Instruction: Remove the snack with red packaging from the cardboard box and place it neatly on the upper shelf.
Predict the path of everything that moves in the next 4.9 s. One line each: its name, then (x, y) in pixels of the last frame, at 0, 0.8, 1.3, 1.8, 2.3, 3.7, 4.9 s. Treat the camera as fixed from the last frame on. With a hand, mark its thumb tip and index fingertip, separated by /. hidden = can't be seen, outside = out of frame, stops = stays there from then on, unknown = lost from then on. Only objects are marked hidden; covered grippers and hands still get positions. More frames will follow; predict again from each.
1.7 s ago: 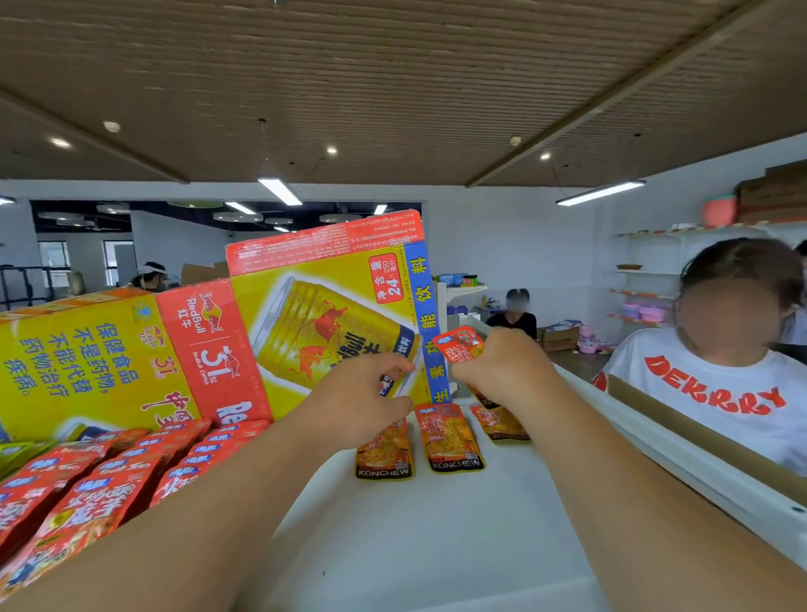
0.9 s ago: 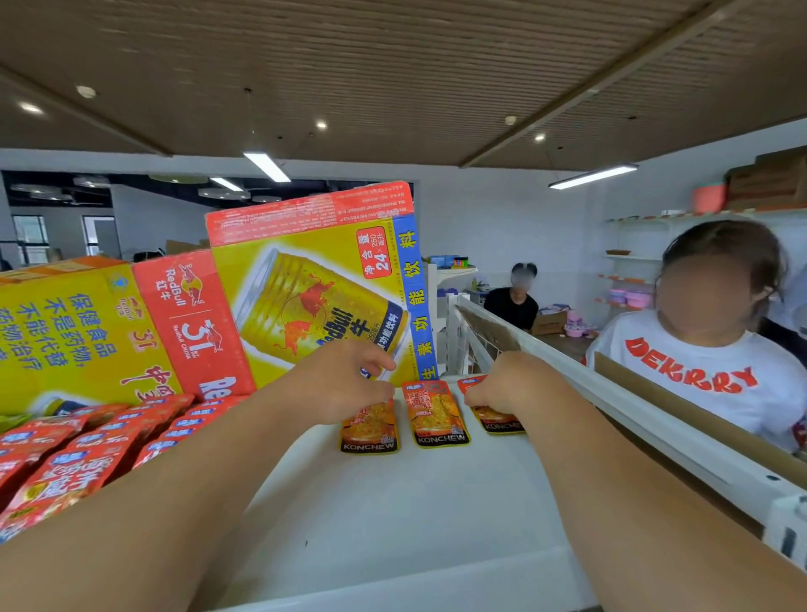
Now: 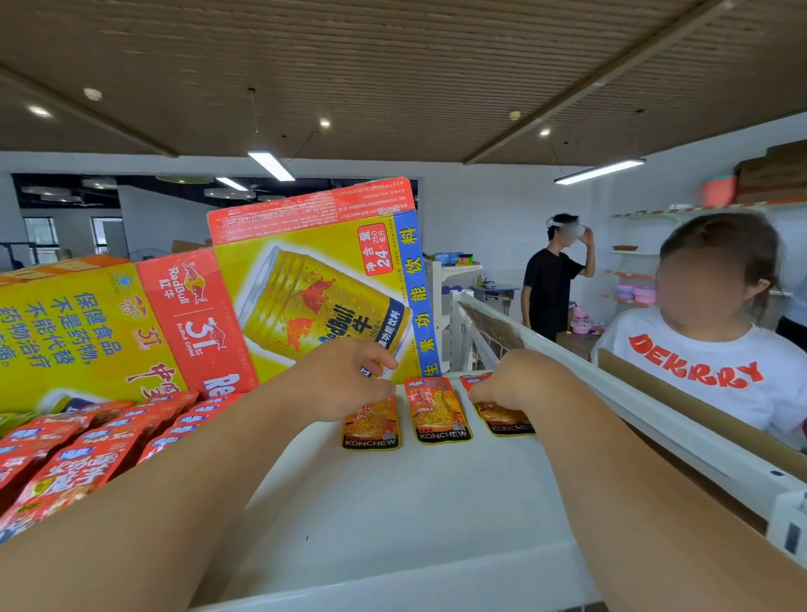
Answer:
red and orange Konchew snack packet: (501, 413) (397, 441) (397, 441) (397, 441) hidden hidden hidden
left hand: (400, 383)/(401, 362) (393, 395)/(398, 352) (337, 401)/(352, 337) outside unknown
right hand: (471, 388)/(499, 387) (439, 374)/(460, 361) (374, 385)/(388, 353) outside unknown

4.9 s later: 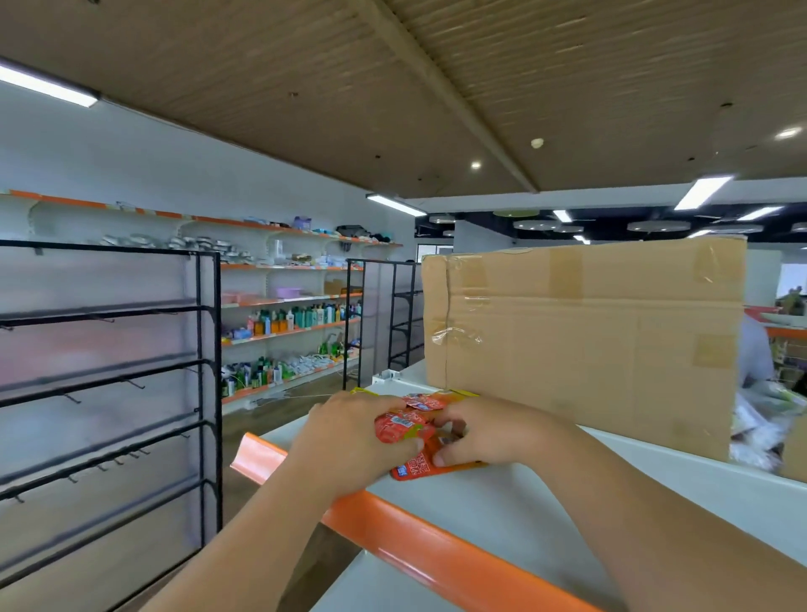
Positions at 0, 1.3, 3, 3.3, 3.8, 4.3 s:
red and orange Konchew snack packet: (432, 466) (473, 450) (535, 459) (545, 462) (538, 445) (624, 413)
red snack pouch with white lettering: (400, 427) (357, 397) (484, 478) (492, 480) (501, 476) (575, 460)
left hand: (422, 440)/(409, 399) (346, 391)/(364, 379) (483, 499)/(486, 461) (482, 506)/(492, 463) (506, 492)/(495, 435) (591, 478)/(561, 429)
right hand: (429, 457)/(433, 446) (481, 467)/(484, 441) (526, 472)/(520, 438) (526, 474)/(516, 437) (527, 447)/(530, 432) (625, 421)/(632, 419)

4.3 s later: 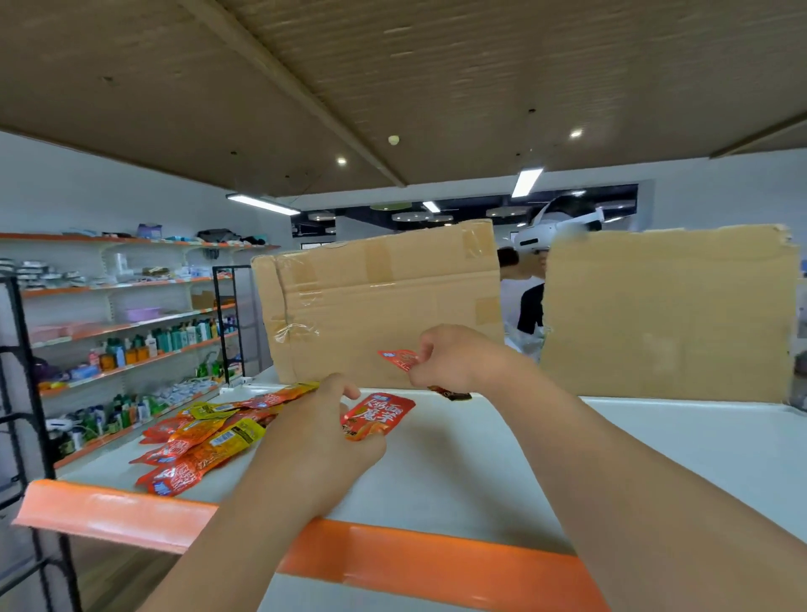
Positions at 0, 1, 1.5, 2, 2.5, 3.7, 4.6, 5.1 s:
red and orange Konchew snack packet: (419, 370) outside outside outside outside outside outside outside
red snack pouch with white lettering: (373, 416) outside outside outside outside outside outside outside
left hand: (385, 428)/(361, 394) outside outside outside outside outside outside outside
right hand: (417, 376)/(427, 374) outside outside outside outside outside outside outside

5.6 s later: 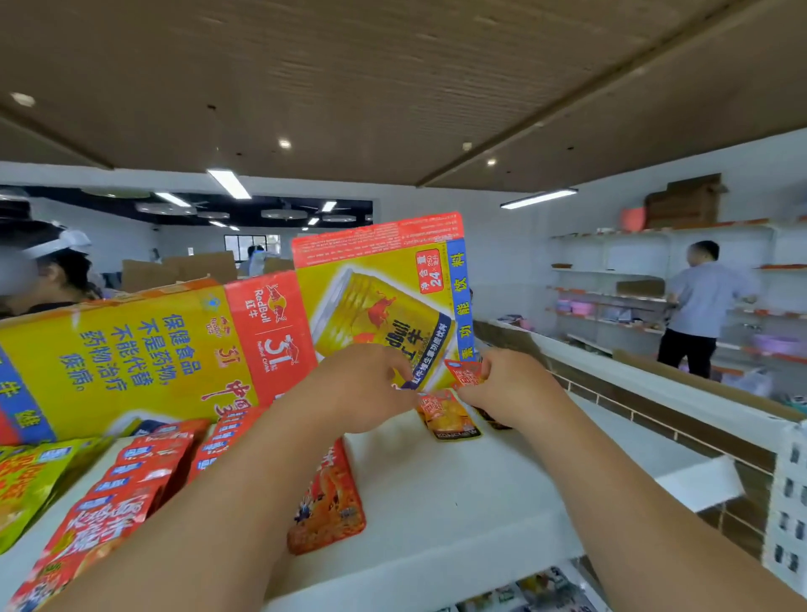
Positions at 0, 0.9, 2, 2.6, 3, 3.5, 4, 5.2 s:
red and orange Konchew snack packet: (469, 377) (531, 384) (444, 406) (441, 411) (447, 411) (461, 428) hidden hidden
left hand: (420, 393)/(412, 381) (455, 408)/(453, 396) (425, 401)/(421, 392) (425, 405)/(419, 396) (423, 405)/(419, 397) (435, 397)/(428, 354) (221, 399)/(217, 336) unknown
right hand: (448, 387)/(476, 390) (533, 394)/(547, 388) (439, 412)/(463, 405) (430, 420)/(454, 412) (432, 403)/(466, 404) (455, 366)/(474, 370) (272, 351)/(304, 352) unknown

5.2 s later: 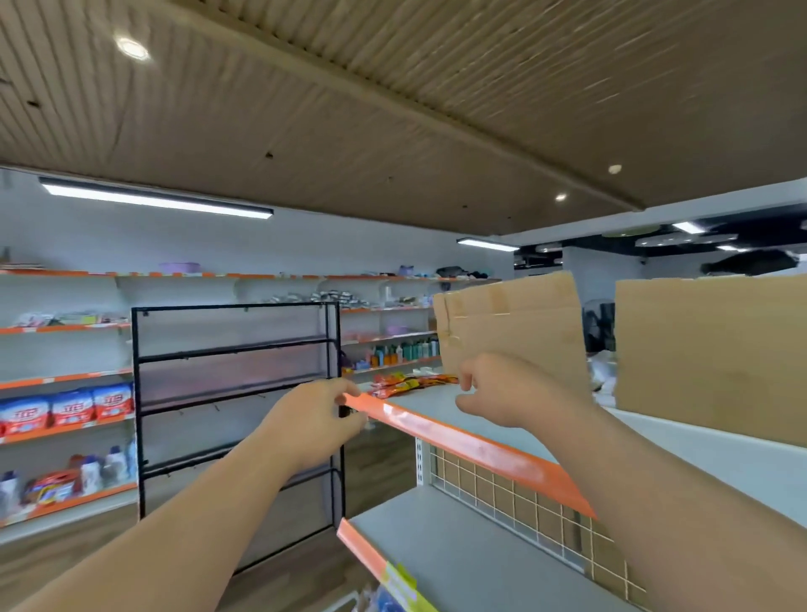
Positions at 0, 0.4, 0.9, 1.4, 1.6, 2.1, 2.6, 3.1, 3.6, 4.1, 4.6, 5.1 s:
red and orange Konchew snack packet: hidden hidden hidden hidden hidden (379, 363) (379, 348) (440, 383) (449, 402) (447, 396) (466, 388) (466, 383)
red and orange Konchew snack packet: hidden (396, 388) (396, 388) (385, 390) (382, 386) (383, 385) (396, 375) (483, 397) (483, 408) (491, 407) (510, 404) (509, 403)
left hand: (364, 415)/(364, 394) (388, 368)/(387, 359) (378, 381)/(385, 371) (371, 381)/(384, 380) (374, 374)/(378, 376) (377, 361)/(376, 361) (379, 324)/(380, 328) (440, 352)/(443, 351) (465, 399)/(475, 390) (459, 396)/(471, 386) (469, 390)/(482, 376) (466, 389)/(479, 372)
right hand: (460, 398)/(467, 394) (440, 354)/(446, 357) (412, 364)/(418, 362) (395, 393)/(394, 380) (384, 393)/(390, 376) (389, 390)/(397, 370) (410, 360)/(403, 362) (493, 382)/(495, 386) (466, 400)/(486, 395) (476, 400)/(486, 391) (493, 398)/(500, 392) (502, 389)/(503, 383)

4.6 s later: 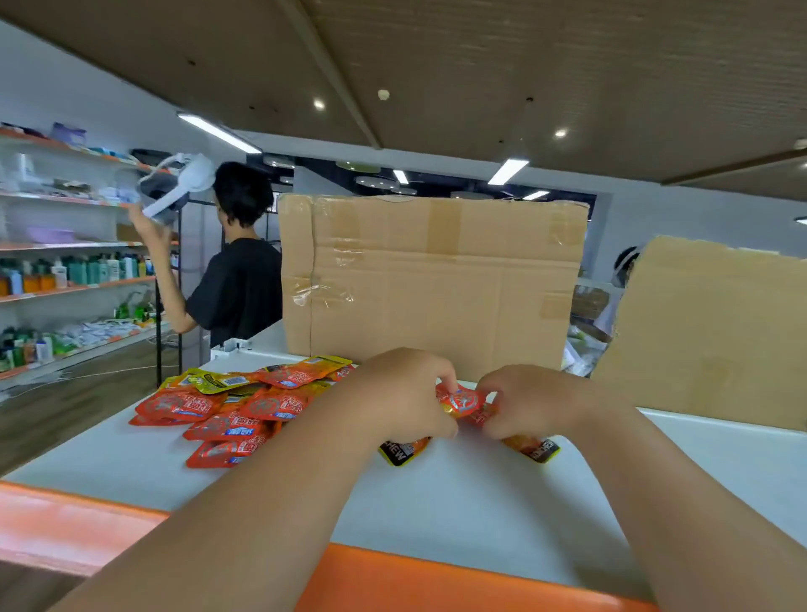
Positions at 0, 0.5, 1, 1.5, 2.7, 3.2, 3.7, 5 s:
red and orange Konchew snack packet: (435, 419) (492, 432) outside outside outside outside outside outside
red and orange Konchew snack packet: (520, 439) (591, 467) outside hidden hidden hidden outside outside
left hand: (456, 428)/(459, 389) (518, 456)/(527, 408) outside unknown
right hand: (486, 432)/(476, 411) (555, 431)/(545, 415) outside unknown

